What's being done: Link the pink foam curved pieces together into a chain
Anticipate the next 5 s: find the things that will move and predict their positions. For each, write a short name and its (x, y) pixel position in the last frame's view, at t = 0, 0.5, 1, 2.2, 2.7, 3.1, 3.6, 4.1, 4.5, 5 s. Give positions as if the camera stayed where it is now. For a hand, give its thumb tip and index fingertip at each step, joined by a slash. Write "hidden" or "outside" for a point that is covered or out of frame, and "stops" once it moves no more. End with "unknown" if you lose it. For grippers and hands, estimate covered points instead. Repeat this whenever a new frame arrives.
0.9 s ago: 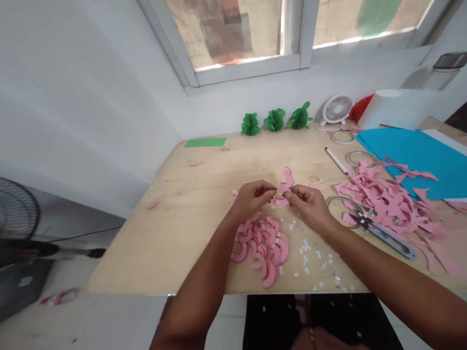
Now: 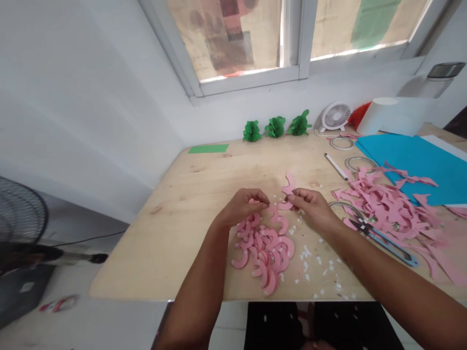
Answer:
pink foam chain of curved pieces: (289, 192) (283, 198) stops
pink foam curved piece: (274, 211) (272, 191) hidden hidden hidden hidden hidden hidden hidden hidden
left hand: (268, 207)/(269, 207) (267, 190)/(267, 184) (278, 196)/(277, 201) (277, 197)/(273, 200) (278, 197)/(275, 200) (278, 198)/(275, 200) (278, 196)/(275, 199) (280, 196)/(279, 194) stops
right hand: (289, 197)/(289, 205) (284, 205)/(282, 213) (283, 203)/(280, 210) (281, 204)/(287, 214) (282, 203)/(293, 215) (282, 204)/(295, 215) (282, 204)/(294, 215) (282, 203)/(292, 214) (282, 203)/(290, 214) (283, 202)/(287, 212)

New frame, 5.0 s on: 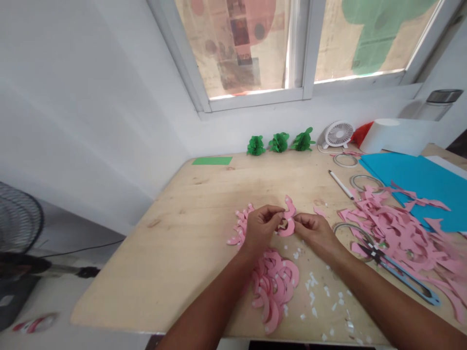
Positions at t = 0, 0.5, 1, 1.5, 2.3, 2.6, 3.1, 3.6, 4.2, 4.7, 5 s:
pink foam chain of curved pieces: (289, 216) (287, 214) (289, 215) (294, 219) (295, 221) (294, 221) (296, 223) (294, 240) (296, 243) (297, 239) (297, 231)
left hand: (285, 215)/(286, 212) (283, 213)/(283, 211) (285, 215)/(285, 212) (288, 219)/(290, 215) (290, 225)/(293, 217) (292, 222)/(290, 217) (292, 223)/(291, 218) (287, 229)/(289, 219) (287, 231)/(285, 223) (288, 229)/(290, 215) (284, 217)/(284, 218)
right hand: (288, 222)/(292, 233) (290, 222)/(283, 220) (294, 214)/(290, 219) (295, 216)/(296, 223) (295, 218)/(294, 221) (295, 219)/(296, 224) (296, 216)/(293, 220) (290, 232)/(285, 236) (291, 234)/(287, 239) (291, 227)/(288, 233) (293, 218)/(290, 224)

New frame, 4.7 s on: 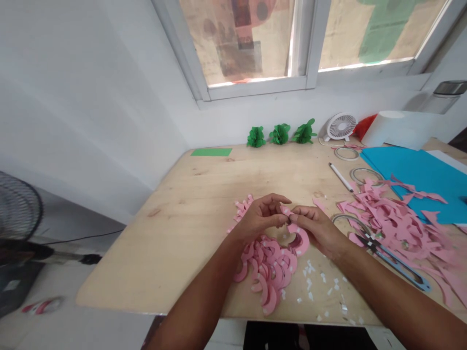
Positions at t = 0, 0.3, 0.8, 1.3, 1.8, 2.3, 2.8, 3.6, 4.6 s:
pink foam chain of curved pieces: (296, 228) (296, 221) (292, 218) (291, 216) (293, 217) (292, 216) (292, 223) (292, 219) (295, 219)
left hand: (288, 219)/(289, 205) (283, 207)/(283, 208) (285, 209)/(287, 209) (284, 209)/(288, 211) (284, 209)/(287, 209) (283, 210)/(288, 212) (280, 208)/(283, 211) (287, 208)/(284, 208) (281, 207)/(284, 207)

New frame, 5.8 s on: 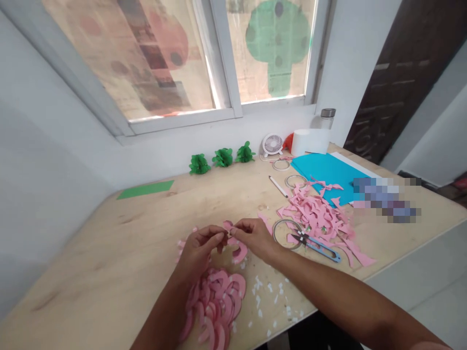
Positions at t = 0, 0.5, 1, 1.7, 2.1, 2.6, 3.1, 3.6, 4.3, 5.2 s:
pink foam chain of curved pieces: (235, 242) (232, 243) (231, 244) (229, 242) (222, 237) (223, 245) (222, 247) (224, 247) (227, 242) (227, 233)
left hand: (225, 237)/(226, 236) (227, 237)/(227, 230) (224, 238)/(225, 231) (213, 239)/(220, 229) (210, 237)/(213, 229) (209, 240)/(214, 233) (215, 242)/(219, 235) (214, 235)/(219, 232) (214, 230)/(220, 227) (223, 237)/(222, 232)
right hand: (230, 231)/(229, 237) (229, 235)/(227, 240) (228, 235)/(228, 241) (229, 234)/(226, 239) (226, 236)/(223, 240) (222, 241)/(221, 244) (222, 240)/(221, 245) (222, 238)/(218, 241) (226, 232)/(224, 236) (229, 227)/(228, 233)

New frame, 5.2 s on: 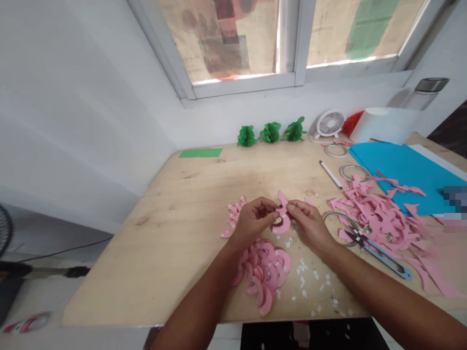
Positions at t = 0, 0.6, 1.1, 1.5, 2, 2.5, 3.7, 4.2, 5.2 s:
left hand: (282, 215)/(278, 209) (280, 216)/(277, 210) (279, 214)/(282, 215) (283, 215)/(285, 213) (283, 215)/(283, 216) (283, 214)/(281, 220) (280, 213)/(280, 221) (283, 215)/(284, 215) (283, 213)/(284, 213)
right hand: (287, 207)/(282, 211) (285, 210)/(283, 218) (289, 208)/(287, 215) (289, 207)/(288, 215) (289, 208)/(289, 218) (288, 209)/(288, 218) (289, 207)/(291, 219) (287, 208)/(287, 218) (289, 206)/(289, 215)

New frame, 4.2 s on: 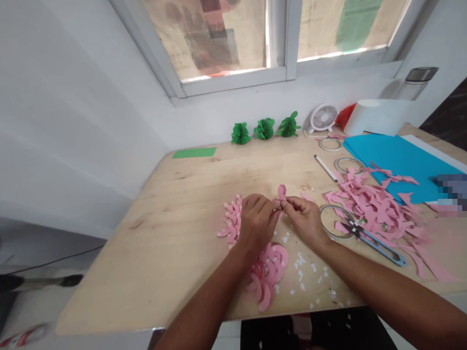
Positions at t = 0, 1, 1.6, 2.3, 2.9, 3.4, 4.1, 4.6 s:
pink foam chain of curved pieces: (281, 199) (282, 199) (281, 200) (282, 202) (283, 201) (285, 200) (283, 192) (287, 189)
left hand: (278, 210)/(280, 211) (278, 208)/(280, 208) (278, 208)/(277, 214) (268, 204)/(269, 206) (270, 204)/(274, 204) (277, 216)/(276, 209) (277, 211)/(275, 203) (274, 210)/(277, 209)
right hand: (282, 203)/(283, 213) (284, 201)/(285, 210) (282, 204)/(285, 214) (286, 200)/(284, 209) (287, 199)/(283, 205) (289, 196)/(288, 204) (279, 206)/(281, 212) (281, 204)/(286, 212)

